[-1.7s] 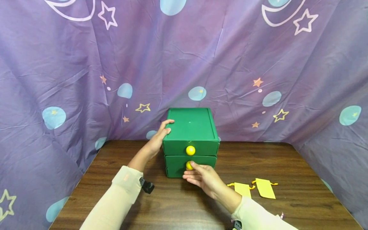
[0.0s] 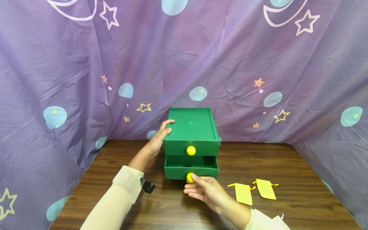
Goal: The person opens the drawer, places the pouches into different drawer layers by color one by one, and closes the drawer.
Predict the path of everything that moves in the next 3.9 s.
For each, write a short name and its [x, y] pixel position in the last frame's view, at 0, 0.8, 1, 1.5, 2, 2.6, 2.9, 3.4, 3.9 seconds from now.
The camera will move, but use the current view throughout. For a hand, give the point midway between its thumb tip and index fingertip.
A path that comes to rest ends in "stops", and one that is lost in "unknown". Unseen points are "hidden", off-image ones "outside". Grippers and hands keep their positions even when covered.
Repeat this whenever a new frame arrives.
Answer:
green drawer with yellow knob: [191, 170] [191, 173] [191, 174] [191, 177] [191, 179] stops
right hand: [194, 176] [194, 180] [194, 182] [194, 186] [193, 188] [194, 193] [195, 193] [197, 195] [201, 195]

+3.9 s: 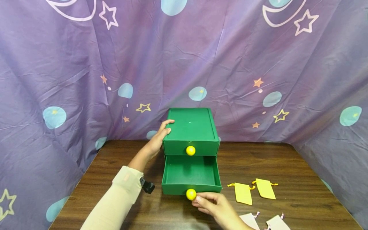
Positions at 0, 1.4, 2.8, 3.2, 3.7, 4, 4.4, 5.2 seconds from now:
right hand: [201, 195] [216, 196] [236, 191] [239, 188] [242, 187] [243, 187] [246, 186] [246, 191]

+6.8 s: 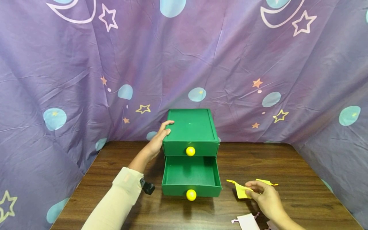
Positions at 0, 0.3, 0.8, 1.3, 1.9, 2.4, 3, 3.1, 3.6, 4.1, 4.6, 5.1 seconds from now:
yellow drawstring pouch: [243, 192] [242, 191] [242, 189] [240, 187] [238, 185] [236, 183] [232, 180] [230, 179] [223, 177] [218, 174] [209, 173] [202, 172]
right hand: [249, 186] [248, 186] [248, 183] [247, 181] [245, 178] [243, 176] [239, 174] [237, 173] [230, 171] [225, 167] [216, 166] [209, 166]

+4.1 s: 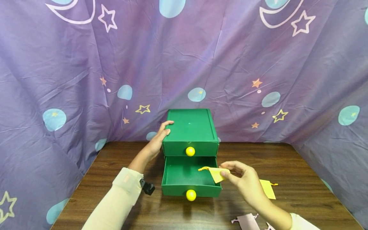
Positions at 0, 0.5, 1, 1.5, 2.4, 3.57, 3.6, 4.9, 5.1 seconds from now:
yellow drawstring pouch: [217, 174] [209, 173] [202, 172] [196, 172] [186, 171] [187, 180] stops
right hand: [224, 167] [216, 166] [208, 166] [203, 166] [193, 164] [190, 169] [190, 169] [192, 166] [194, 165]

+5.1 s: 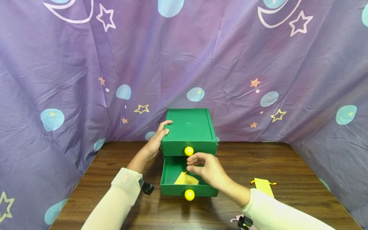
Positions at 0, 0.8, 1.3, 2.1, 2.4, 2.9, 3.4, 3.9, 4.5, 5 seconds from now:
right hand: [193, 165] [199, 164] [204, 165] [213, 166] [215, 166] [222, 165] [230, 166] [236, 166] [243, 166] [248, 167]

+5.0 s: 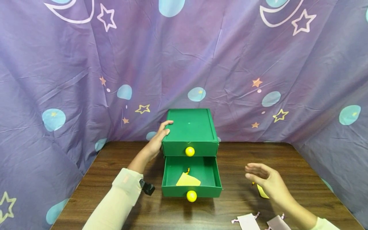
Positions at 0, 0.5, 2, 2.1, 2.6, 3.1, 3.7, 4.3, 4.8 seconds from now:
yellow drawstring pouch: [262, 192] [262, 192] [262, 192] [266, 190] [264, 192] [266, 194] [265, 190] [265, 187] [264, 184]
right hand: [250, 168] [255, 171] [265, 182] [265, 183] [264, 186] [265, 186] [263, 183] [265, 178] [265, 176]

